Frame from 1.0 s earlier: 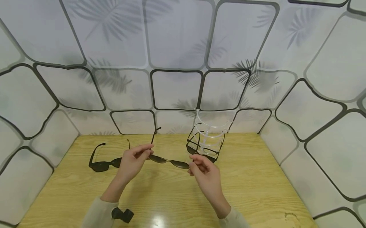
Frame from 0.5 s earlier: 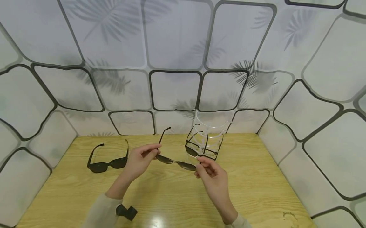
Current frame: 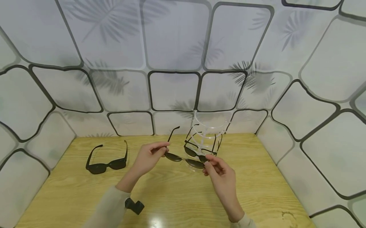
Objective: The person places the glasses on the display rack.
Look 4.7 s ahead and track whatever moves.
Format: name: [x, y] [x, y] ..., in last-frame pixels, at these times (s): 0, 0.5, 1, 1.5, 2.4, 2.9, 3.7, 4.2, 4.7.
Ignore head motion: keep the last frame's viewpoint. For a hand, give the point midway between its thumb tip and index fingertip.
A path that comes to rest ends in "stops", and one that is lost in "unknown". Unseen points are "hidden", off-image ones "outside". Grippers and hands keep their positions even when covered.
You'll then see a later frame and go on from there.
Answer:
thin metal-framed sunglasses: [184, 160] [190, 153] [195, 148] [196, 145] [198, 142] [200, 141] [201, 138] stops
left hand: [169, 146] [175, 140] [180, 134] [182, 132] [184, 129] [185, 128] [186, 126] stops
right hand: [205, 160] [211, 155] [214, 150] [216, 147] [217, 143] [218, 142] [219, 140] stops

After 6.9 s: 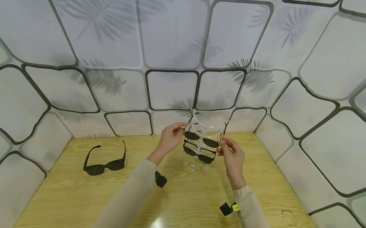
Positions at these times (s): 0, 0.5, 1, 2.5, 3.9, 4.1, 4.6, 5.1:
left hand: [185, 127] [181, 130] [173, 136] [107, 149] [81, 164] [82, 163] stops
right hand: [222, 140] [221, 144] [206, 149] [158, 153] [127, 160] [124, 160] [123, 159] [122, 157]

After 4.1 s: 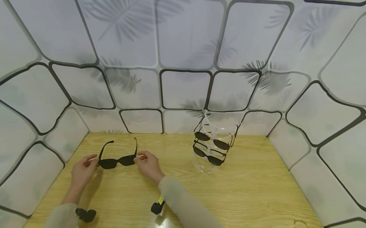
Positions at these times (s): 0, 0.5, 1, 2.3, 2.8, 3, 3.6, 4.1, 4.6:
thick black-framed sunglasses: [118, 161] [118, 161] [118, 161] [123, 163] [128, 161] [131, 160] [138, 158] [145, 157] [150, 152]
left hand: [97, 157] [98, 157] [99, 158] [106, 154] [111, 153] [113, 152] [119, 149] [126, 146] [132, 141]
right hand: [136, 156] [135, 155] [134, 153] [141, 150] [147, 147] [149, 146] [157, 144] [165, 144] [173, 140]

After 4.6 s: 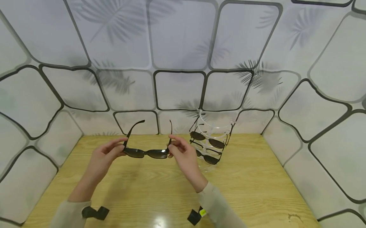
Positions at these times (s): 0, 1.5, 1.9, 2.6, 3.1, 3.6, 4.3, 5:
thick black-framed sunglasses: [146, 153] [180, 138] [189, 136] [203, 133] [207, 130] [209, 129] stops
left hand: [127, 142] [160, 123] [170, 121] [184, 117] [191, 115] [193, 114] stops
right hand: [169, 141] [205, 131] [214, 129] [227, 128] [232, 125] stops

